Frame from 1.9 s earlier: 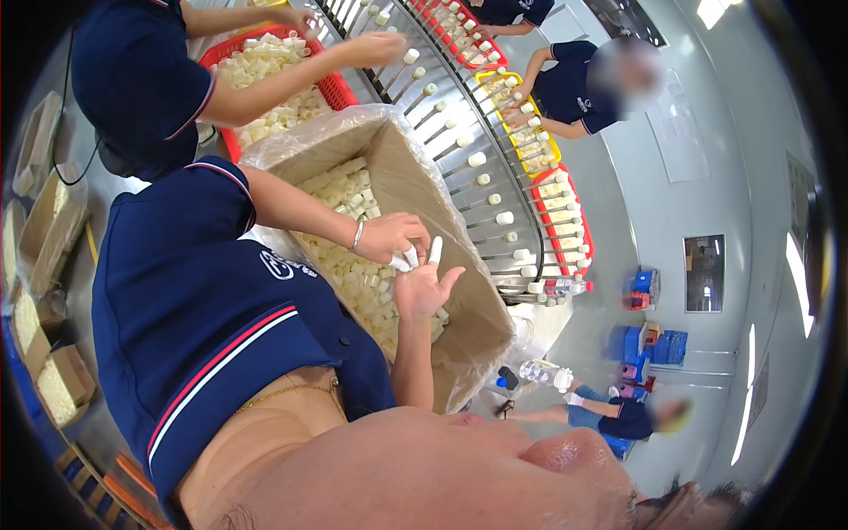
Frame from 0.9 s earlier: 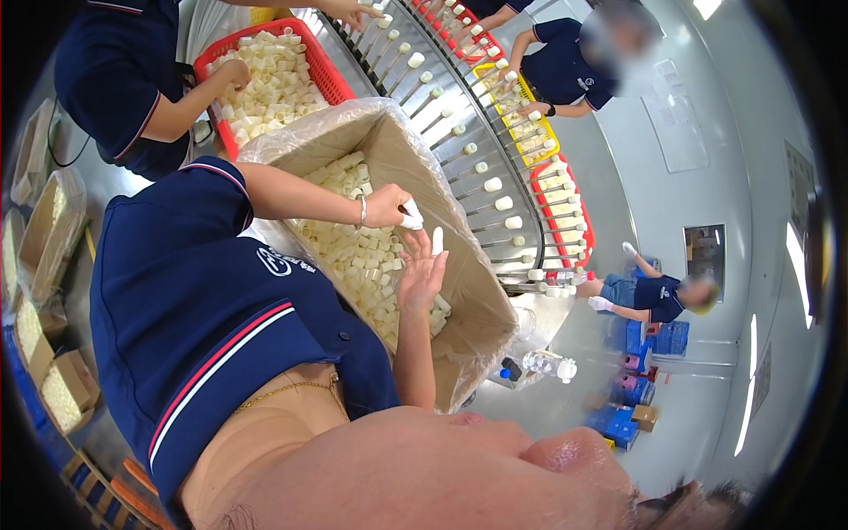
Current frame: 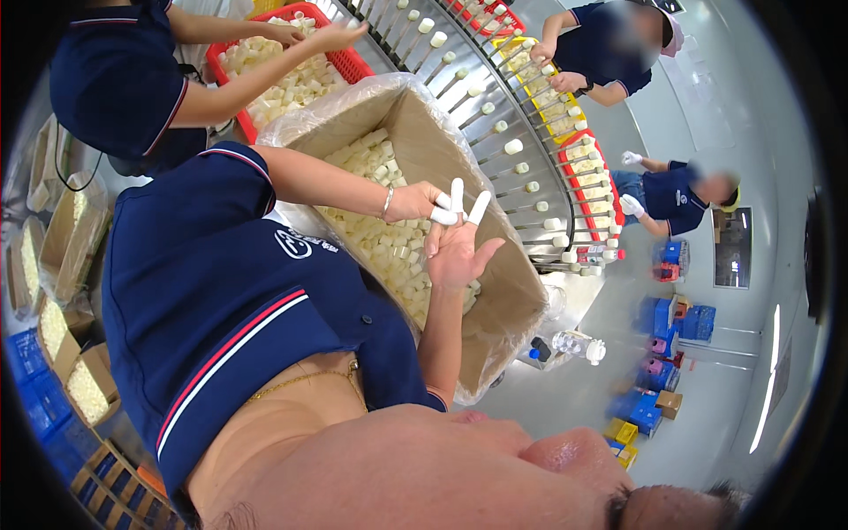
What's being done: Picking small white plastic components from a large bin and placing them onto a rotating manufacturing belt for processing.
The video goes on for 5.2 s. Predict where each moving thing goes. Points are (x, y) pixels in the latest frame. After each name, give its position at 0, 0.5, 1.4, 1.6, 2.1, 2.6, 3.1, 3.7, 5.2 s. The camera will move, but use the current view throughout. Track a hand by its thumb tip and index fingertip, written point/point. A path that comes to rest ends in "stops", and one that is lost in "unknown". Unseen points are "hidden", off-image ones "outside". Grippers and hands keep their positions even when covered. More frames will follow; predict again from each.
left hand: (452, 219)/(459, 220) (450, 226)/(460, 221) (443, 230)/(434, 243) (442, 224)/(436, 236) (443, 217)/(442, 233) (440, 203)/(446, 226) (441, 171)/(457, 200) (447, 182)/(458, 215) (441, 207)/(453, 203)
right hand: (510, 245)/(485, 195) (501, 243)/(477, 196) (543, 303)/(546, 304) (538, 302)/(539, 301) (555, 304)/(556, 310) (426, 235)/(436, 237) (467, 226)/(487, 209) (438, 218)/(447, 212) (446, 212)/(452, 208)

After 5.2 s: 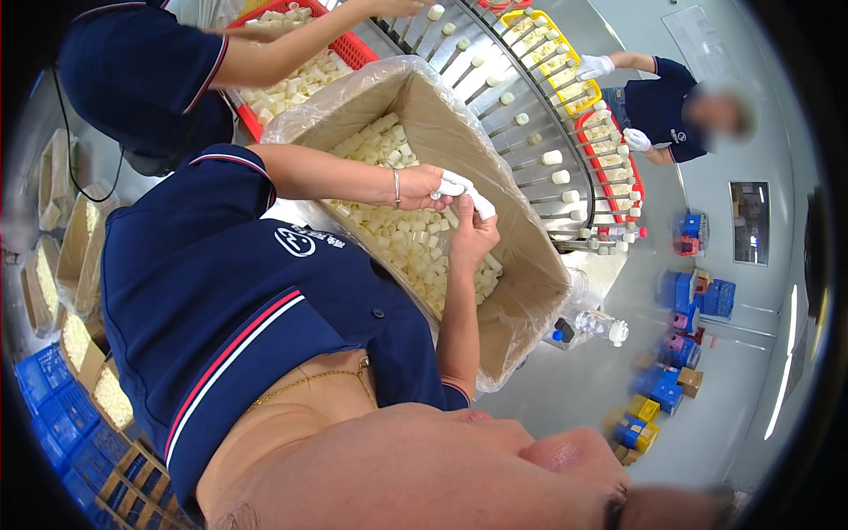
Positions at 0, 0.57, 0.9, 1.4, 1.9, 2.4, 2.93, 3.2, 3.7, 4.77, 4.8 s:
left hand: (457, 192)/(469, 188) (459, 188)/(477, 172) (463, 184)/(481, 173) (460, 171)/(479, 182) (457, 140)/(478, 174) (469, 168)/(468, 202) (459, 188)/(455, 198) (458, 190)/(456, 196) (455, 188)/(452, 186) (467, 206)/(461, 207) (466, 209)/(460, 210)
right hand: (463, 198)/(469, 193) (481, 195)/(473, 191) (474, 193)/(468, 187) (470, 191)/(458, 189) (482, 197)/(496, 191) (446, 196)/(472, 178) (469, 198)/(496, 185) (467, 199)/(481, 183) (453, 204)/(475, 178) (501, 214)/(497, 172) (499, 213)/(495, 171)

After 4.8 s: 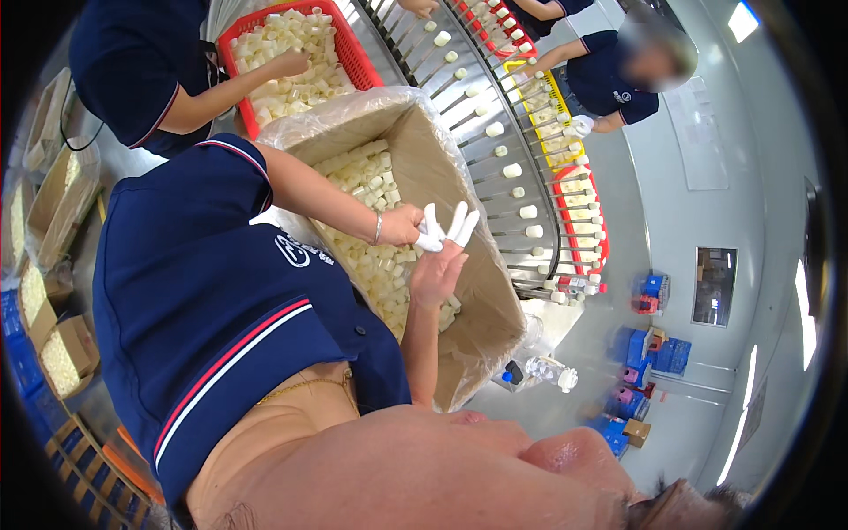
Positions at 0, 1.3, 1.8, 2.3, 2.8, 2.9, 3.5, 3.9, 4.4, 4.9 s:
handful of small white plastic caps: hidden hidden hidden hidden hidden hidden hidden hidden (417, 279) (436, 259)
left hand: (439, 246)/(434, 246) (437, 145)/(470, 192) (439, 157)/(469, 207) (445, 189)/(456, 202) (443, 199)/(445, 206) (441, 206)/(431, 214) (330, 235)/(338, 231) (334, 239)/(342, 237) (387, 249)/(394, 246) (484, 186)/(503, 200)
right hand: (472, 255)/(474, 215) (430, 229)/(443, 219) (415, 229)/(424, 227) (454, 248)/(456, 251) (546, 322)/(552, 333) (559, 282)/(570, 290) (382, 282)/(397, 267) (383, 314)/(389, 301) (406, 286)/(414, 276) (427, 251)/(433, 248)

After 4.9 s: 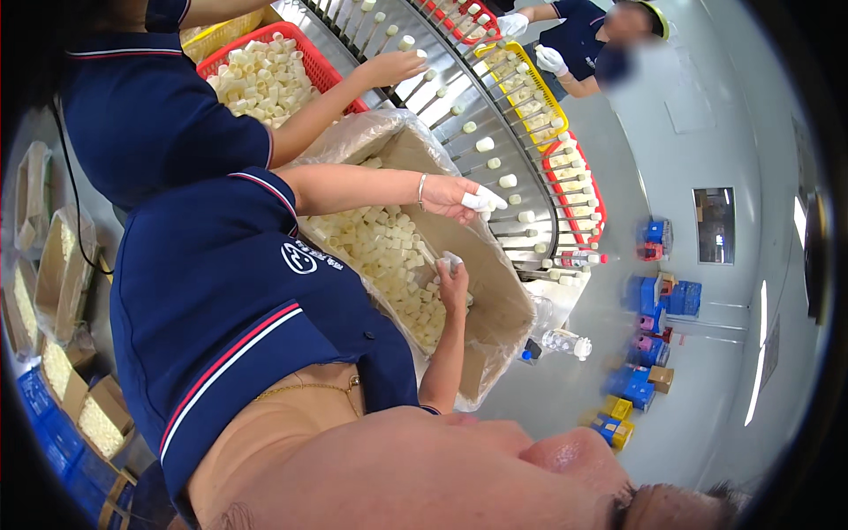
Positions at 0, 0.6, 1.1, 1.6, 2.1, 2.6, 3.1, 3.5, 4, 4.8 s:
handful of small white plastic caps: (447, 264) (503, 144) (513, 217) (538, 229) (541, 247) hidden hidden hidden hidden hidden
handful of small white plastic caps: (482, 205) (474, 137) (486, 147) (514, 181) (538, 212) hidden hidden hidden hidden hidden
handful of small white plastic caps: hidden hidden hidden hidden hidden hidden (437, 268) (528, 145) (499, 166) (500, 177)
handful of small white plastic caps: hidden hidden hidden hidden hidden hidden hidden (443, 231) (452, 177) (442, 190)
left hand: (484, 201)/(502, 207) (473, 125)/(483, 135) (483, 152)/(484, 141) (495, 184)/(497, 180) (519, 223)/(522, 219) (355, 252)/(362, 251) (376, 243)/(380, 242) (443, 238)/(450, 239) (468, 163)/(475, 181) (460, 187)/(467, 189)
right hand: (437, 259)/(442, 253) (514, 147)/(516, 134) (509, 219)/(516, 207) (531, 225)/(542, 221) (535, 242)/(541, 258) (415, 321)/(424, 313) (441, 275)/(440, 264) (530, 134)/(526, 135) (491, 165)/(505, 173) (502, 180)/(514, 174)

